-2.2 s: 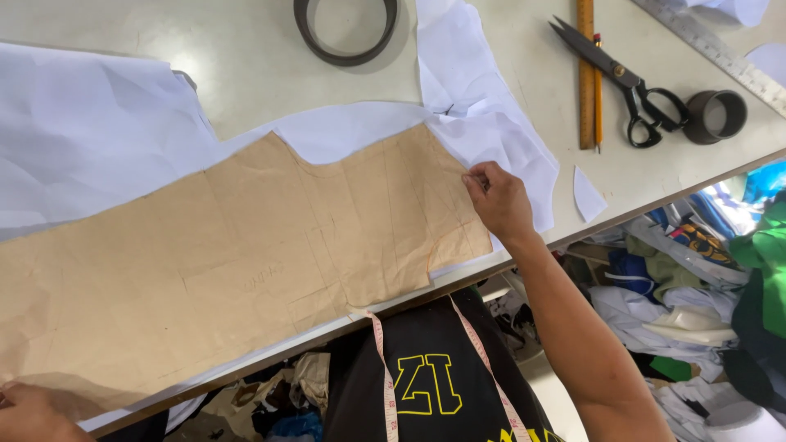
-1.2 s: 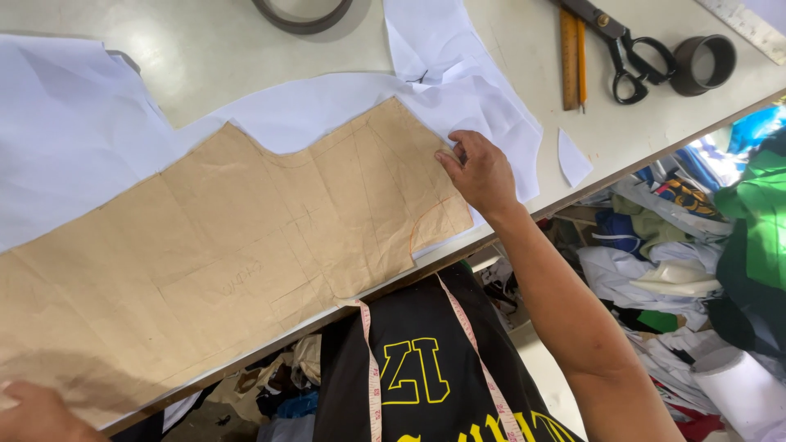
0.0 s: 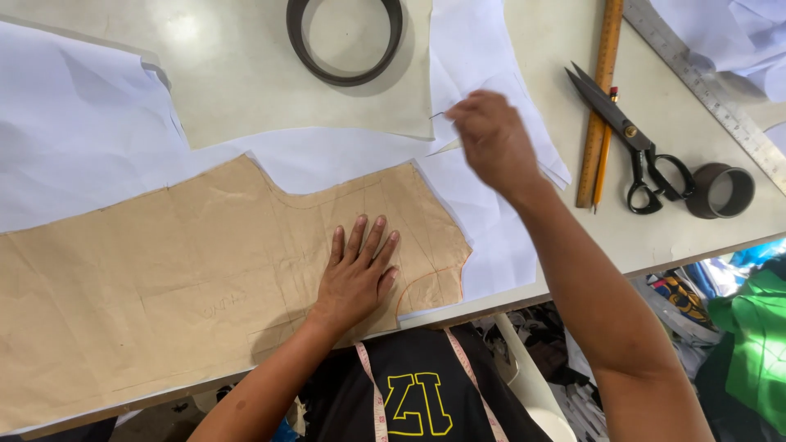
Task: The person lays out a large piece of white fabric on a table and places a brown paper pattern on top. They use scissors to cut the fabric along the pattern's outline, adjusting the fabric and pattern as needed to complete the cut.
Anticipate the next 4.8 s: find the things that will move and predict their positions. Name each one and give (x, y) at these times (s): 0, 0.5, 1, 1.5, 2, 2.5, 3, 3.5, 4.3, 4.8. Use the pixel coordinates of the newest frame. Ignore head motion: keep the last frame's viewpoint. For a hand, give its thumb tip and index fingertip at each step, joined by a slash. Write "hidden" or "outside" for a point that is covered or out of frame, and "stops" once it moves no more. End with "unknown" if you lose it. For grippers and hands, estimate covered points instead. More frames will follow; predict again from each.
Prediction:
white fabric scrap with pen mark: (479, 61) (464, 89) (479, 77) (493, 85) (493, 85) (493, 85) (493, 85) (466, 106) (461, 122) (496, 99)
left hand: (395, 269)/(397, 233) (397, 268)/(399, 232) (398, 267)/(399, 232) (397, 269)/(399, 232) (336, 285)/(334, 250) (341, 289)/(336, 252) (417, 227)/(416, 193) (417, 224)/(417, 192) (418, 228)/(417, 202) (415, 226)/(416, 194)
right hand: (457, 117)/(450, 116) (426, 177)/(427, 179) (436, 161)/(433, 154) (444, 231)/(453, 207) (445, 238)/(455, 217) (443, 230)/(457, 208) (428, 151)/(431, 143) (425, 181)/(426, 182) (436, 195)/(431, 192) (455, 194)/(448, 184)

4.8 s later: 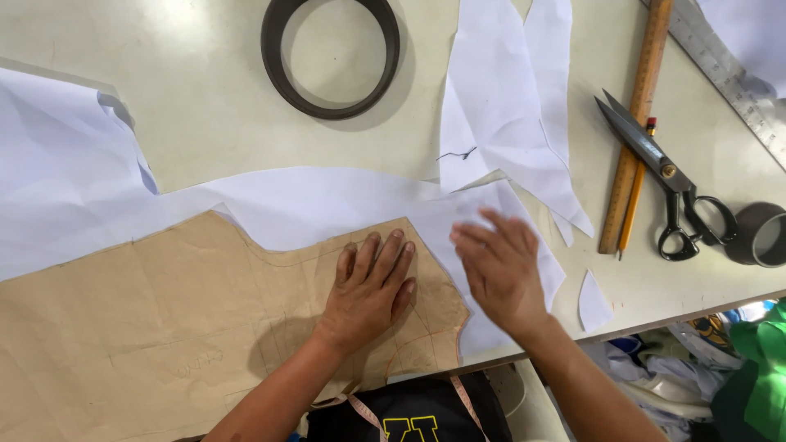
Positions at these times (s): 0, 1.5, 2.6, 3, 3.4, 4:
brown paper pattern: (178, 344) (166, 357) (182, 371) (178, 378) (172, 366) (172, 366)
left hand: (412, 282)/(414, 248) (414, 286)/(415, 243) (414, 284)/(415, 248) (411, 285)/(414, 249) (383, 263)/(382, 223) (399, 324)/(402, 284)
right hand: (459, 252)/(450, 240) (451, 344)/(455, 322) (439, 352)/(454, 320) stops

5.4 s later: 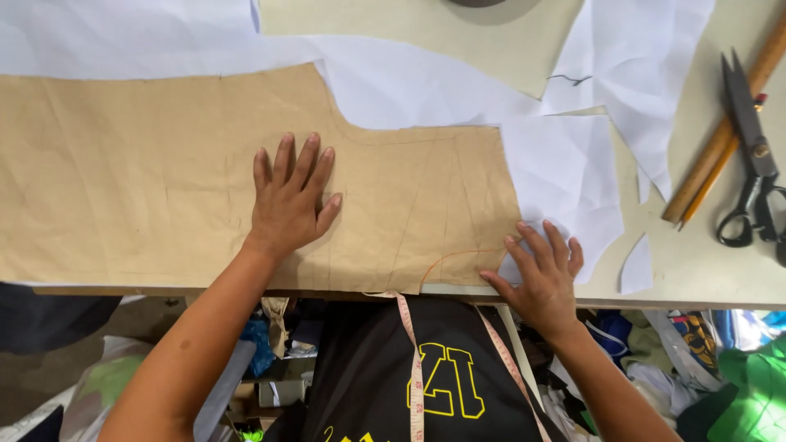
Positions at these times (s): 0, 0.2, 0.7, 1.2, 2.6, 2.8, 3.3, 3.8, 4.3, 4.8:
small dark metal ring weight: (781, 249) (781, 249) (781, 249) (781, 249) outside (704, 221) (389, 210) (392, 208) (313, 212) (299, 208)
left hand: (341, 198)/(335, 151) (341, 197)/(335, 152) (341, 197)/(335, 153) (342, 201)/(335, 154) (337, 193)/(328, 147) (336, 197)/(328, 152) (334, 194)/(334, 151) (379, 238)/(380, 176) (329, 240)/(308, 193) (449, 190)/(461, 175)
right hand: (484, 273)/(508, 240) (488, 272)/(510, 239) (489, 275)/(510, 242) (492, 161)/(502, 130) outside (653, 228)/(735, 216) (372, 243)/(400, 183) (415, 265)/(448, 200) stops

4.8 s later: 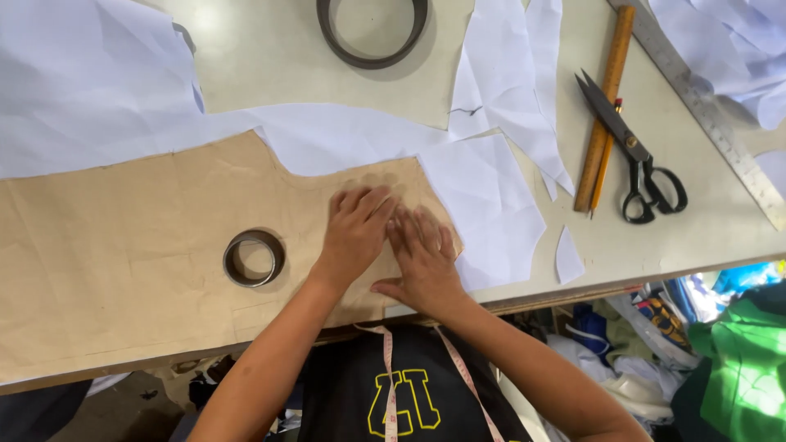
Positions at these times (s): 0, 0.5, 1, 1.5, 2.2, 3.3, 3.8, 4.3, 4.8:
brown paper pattern: (203, 252) (203, 252) (203, 252) (203, 252) (203, 252) (207, 247) (195, 253) (180, 244) (177, 247)
small dark metal ring weight: (254, 258) (254, 258) (254, 258) (254, 258) (254, 258) hidden (251, 260) (203, 257) (208, 263)
white fabric scrap with pen mark: (504, 76) (504, 76) (480, 93) (482, 91) (469, 106) (494, 101) stops
left hand: (384, 216)/(391, 201) (408, 195)/(408, 171) (409, 197)/(409, 177) (410, 192)/(411, 171) (411, 194)/(412, 169) (290, 216)/(281, 188) (241, 249)/(233, 233) (179, 247)/(180, 239) (185, 251)/(186, 242)
right hand: (373, 291)/(391, 226) (433, 144)/(440, 132) (434, 174)/(437, 172) (441, 149)/(444, 148) (439, 168)/(440, 165) (458, 239)/(463, 222) (312, 321)/(317, 283) (287, 317)/(313, 254) (288, 319)/(311, 257)

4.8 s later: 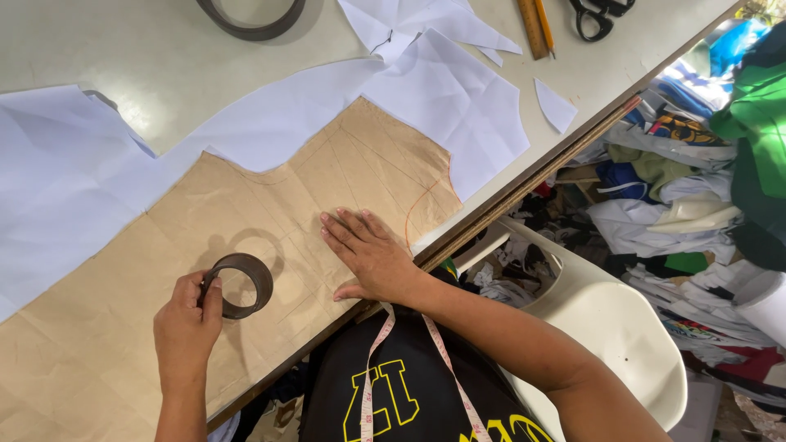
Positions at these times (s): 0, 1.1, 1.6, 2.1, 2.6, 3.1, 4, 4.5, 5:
small dark metal ring weight: (237, 286) (277, 263) stops
black tailor's scissors: (594, 12) (594, 12) (594, 12) (594, 12) (594, 12) (594, 12) (594, 12) (594, 12) outside
white fabric scrap with pen mark: (415, 17) (415, 17) (415, 17) (391, 45) outside stops
left hand: (213, 287)/(210, 281) (180, 348)/(147, 333) (379, 150)/(373, 131) (383, 126)/(376, 122) (378, 121)/(372, 99) (391, 129)/(374, 102) (418, 180)/(402, 146) (438, 170)/(424, 133) (433, 176)/(434, 159)
right hand: (336, 300)/(322, 231) (341, 274)/(332, 214) (377, 80)/(376, 58) (391, 110)/(391, 106) (390, 84)/(379, 65) (428, 151)/(414, 135) (444, 159)/(425, 132) (484, 107)/(480, 74) (594, 5)/outside

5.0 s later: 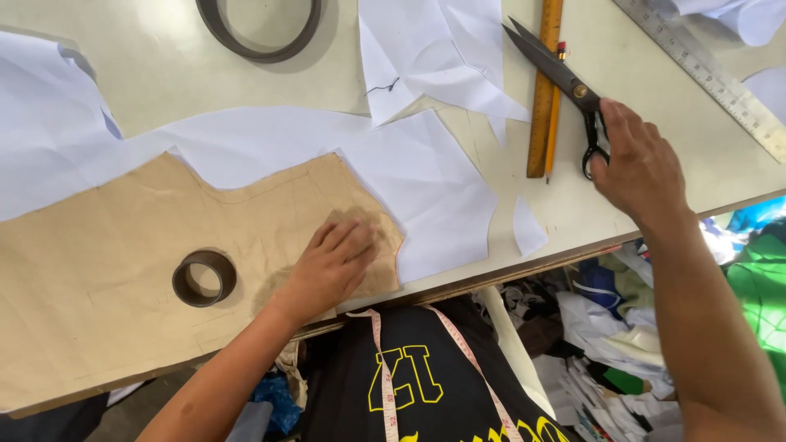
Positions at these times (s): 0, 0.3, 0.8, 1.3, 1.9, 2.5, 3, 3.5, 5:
black tailor's scissors: (583, 95) (609, 123) (428, 349) (430, 355) (584, 161) stops
wooden ruler: (544, 83) (548, 108) (541, 130) stops
yellow pencil: (555, 114) (574, 118) (625, 158) stops
left hand: (371, 263)/(379, 247) (371, 274)/(382, 249) (349, 223)/(357, 190) (322, 166)/(317, 159) (324, 159)/(316, 158) (274, 174)/(264, 151) (194, 271)/(188, 249) (182, 270)/(179, 258) (333, 224)/(338, 193)
right hand: (599, 160)/(608, 101) (607, 195)/(640, 136) (430, 407)/(432, 348) (426, 412)/(438, 353) (536, 219)/(577, 190) (386, 254)/(403, 229) (397, 240)/(407, 217) stops

